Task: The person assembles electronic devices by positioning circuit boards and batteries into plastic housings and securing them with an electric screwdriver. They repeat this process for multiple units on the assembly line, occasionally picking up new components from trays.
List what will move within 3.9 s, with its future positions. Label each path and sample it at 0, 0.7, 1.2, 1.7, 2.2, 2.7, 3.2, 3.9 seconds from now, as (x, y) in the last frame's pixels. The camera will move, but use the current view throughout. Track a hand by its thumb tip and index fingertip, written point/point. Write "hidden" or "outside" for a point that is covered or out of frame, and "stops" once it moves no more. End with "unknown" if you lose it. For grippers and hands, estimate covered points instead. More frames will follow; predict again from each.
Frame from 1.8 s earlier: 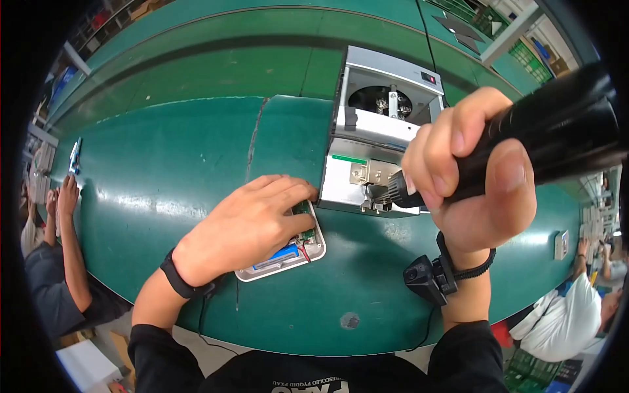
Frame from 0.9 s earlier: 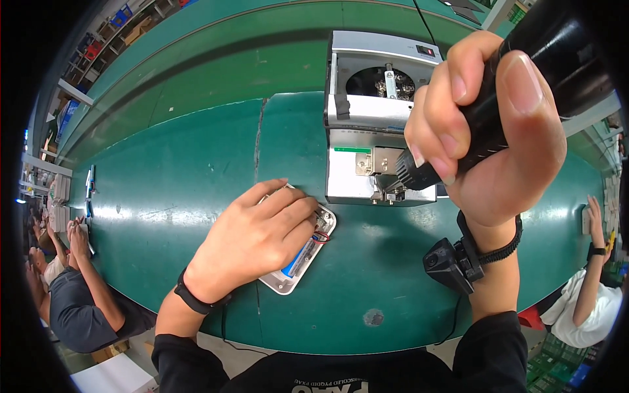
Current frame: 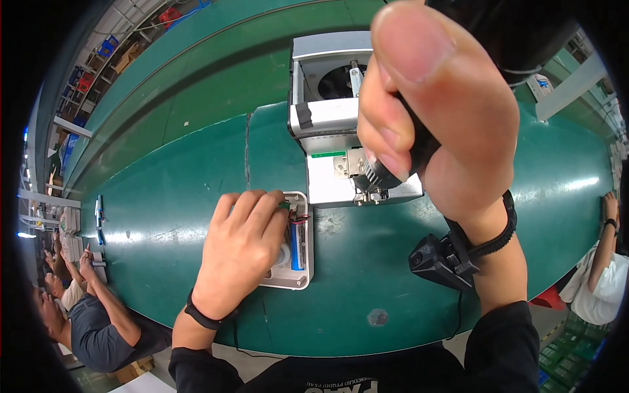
black electric screwdriver: (457, 79) (456, 77) (460, 94) (462, 93) (455, 101) (442, 99) (446, 93) (464, 88)
white housing with blue battery: (280, 240) (280, 241) (286, 240) (291, 249) (289, 248) (289, 244) (289, 242) (296, 247)
left hand: (275, 228)/(276, 219) (274, 227)/(276, 218) (287, 223)/(288, 213) (298, 225)/(295, 217) (292, 224)/(292, 218) (284, 231)/(286, 222) stops
right hand: outside/(412, 66) (490, 5)/(438, 55) (499, 18)/(442, 64) (518, 9)/(441, 39) (509, 7)/(441, 43) (521, 15)/(430, 55) outside/(401, 54) outside/(418, 47)

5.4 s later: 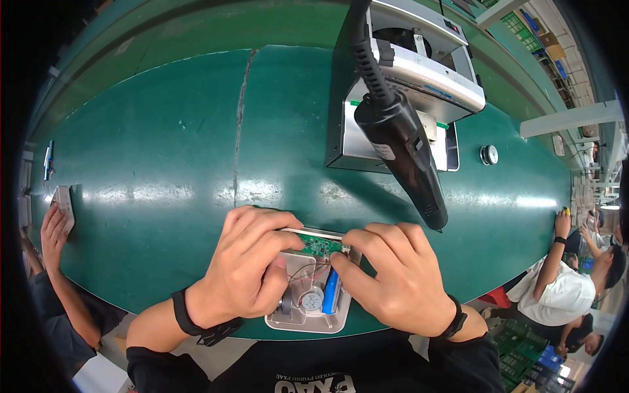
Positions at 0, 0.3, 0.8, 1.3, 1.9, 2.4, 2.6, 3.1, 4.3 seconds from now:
left hand: (275, 263)/(292, 245) (273, 260)/(294, 245) (267, 260)/(294, 243) (269, 261)/(292, 236) (287, 257)/(300, 228) (289, 261)/(312, 235) (290, 263)/(307, 242) (291, 265)/(306, 250) (278, 262)/(303, 250)
right hand: (355, 274)/(345, 259) (352, 276)/(341, 260) (350, 275)/(344, 260) (350, 281)/(346, 272) (353, 276)/(347, 259) (354, 272)/(349, 258) (356, 272)/(353, 262) (354, 265)/(352, 254) (346, 262)/(347, 254)

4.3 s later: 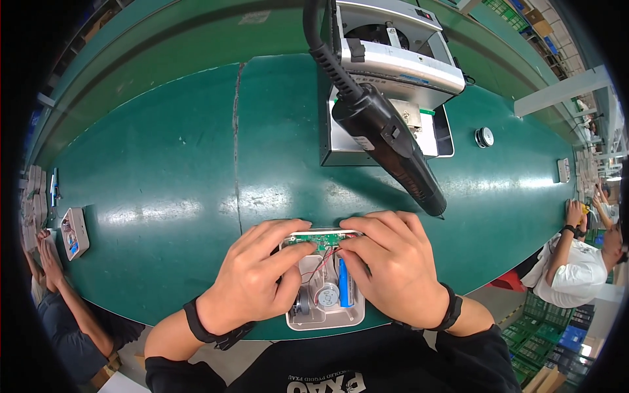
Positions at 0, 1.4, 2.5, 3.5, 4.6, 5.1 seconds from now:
black electric screwdriver: (390, 143) (562, 93) (377, 292) (566, 150) (255, 280) (277, 242)
white housing with blue battery: (325, 280) (322, 257) hidden (326, 258) (319, 268) (315, 272)
green circuit board: (319, 241) (313, 218) hidden (310, 222) hidden hidden
left hand: (285, 261)/(308, 247) (279, 238)/(298, 228) unknown

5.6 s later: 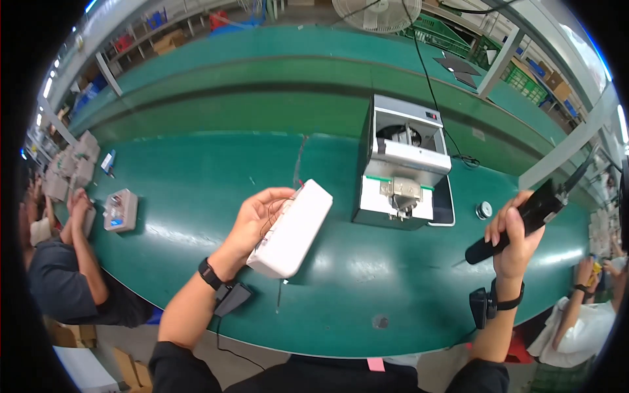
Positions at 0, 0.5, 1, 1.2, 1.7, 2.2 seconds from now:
black electric screwdriver: (519, 222) (518, 225) (516, 250) (511, 257) (506, 236) (545, 217)
white housing with blue battery: (292, 229) (323, 108) (317, 101) stops
white housing with blue battery: (120, 210) (120, 210) (120, 210) (122, 213) (201, 218) (314, 256)
left hand: (291, 214)/(296, 192) (255, 113)/(250, 109) (216, 133)/(200, 124) (161, 191)/(141, 187) (226, 232)/(195, 193) (309, 286)/(304, 222)
right hand: (515, 212)/(517, 201) (505, 216)/(512, 206) (507, 237)/(516, 224) (494, 249)/(507, 232) (488, 235)/(491, 226) (560, 216)/(534, 207)

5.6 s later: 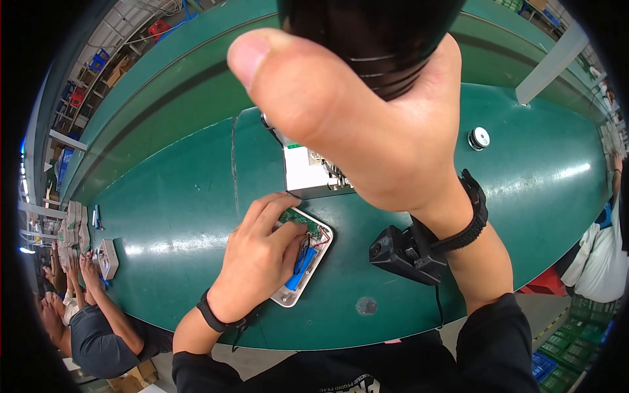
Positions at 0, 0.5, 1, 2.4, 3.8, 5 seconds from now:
black electric screwdriver: hidden hidden hidden (402, 107) (322, 174) (481, 91)
white housing with blue battery: (293, 255) (293, 254) (274, 260) (278, 255) (288, 272) (223, 77)
white housing with blue battery: (107, 257) (107, 257) (107, 257) (107, 257) (107, 257) (118, 247)
left hand: (296, 238)/(298, 231) (294, 234)/(296, 229) (295, 234)/(293, 229) (310, 281)/(292, 206) (312, 291)/(305, 219) (136, 196)/(125, 208)

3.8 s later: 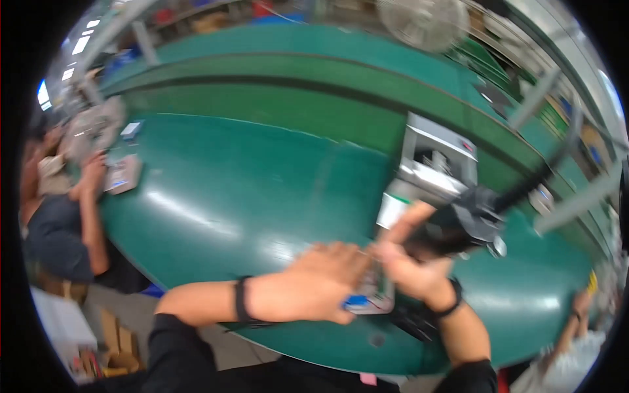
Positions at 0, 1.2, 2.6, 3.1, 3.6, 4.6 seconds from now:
black electric screwdriver: (447, 231) (542, 228) (562, 247) (576, 248) (574, 244) (529, 186)
white housing with blue battery: (364, 287) (403, 120) stops
white housing with blue battery: (123, 174) (151, 167) (235, 253) (234, 240) (238, 208) (346, 346)
white housing with blue battery: hidden (192, 167) (192, 167) (192, 167) (194, 163) (378, 291)
left hand: (346, 312)/(376, 253) (203, 137)/(180, 138) (241, 220)/(238, 215) (203, 230)/(200, 228) (215, 195)/(209, 191) (333, 326)/(336, 321)
right hand: (392, 241)/(409, 223) (529, 220)/(518, 212) (554, 243)/(537, 228) (568, 240)/(549, 226) (565, 234)/(548, 222) (460, 200)/(482, 191)

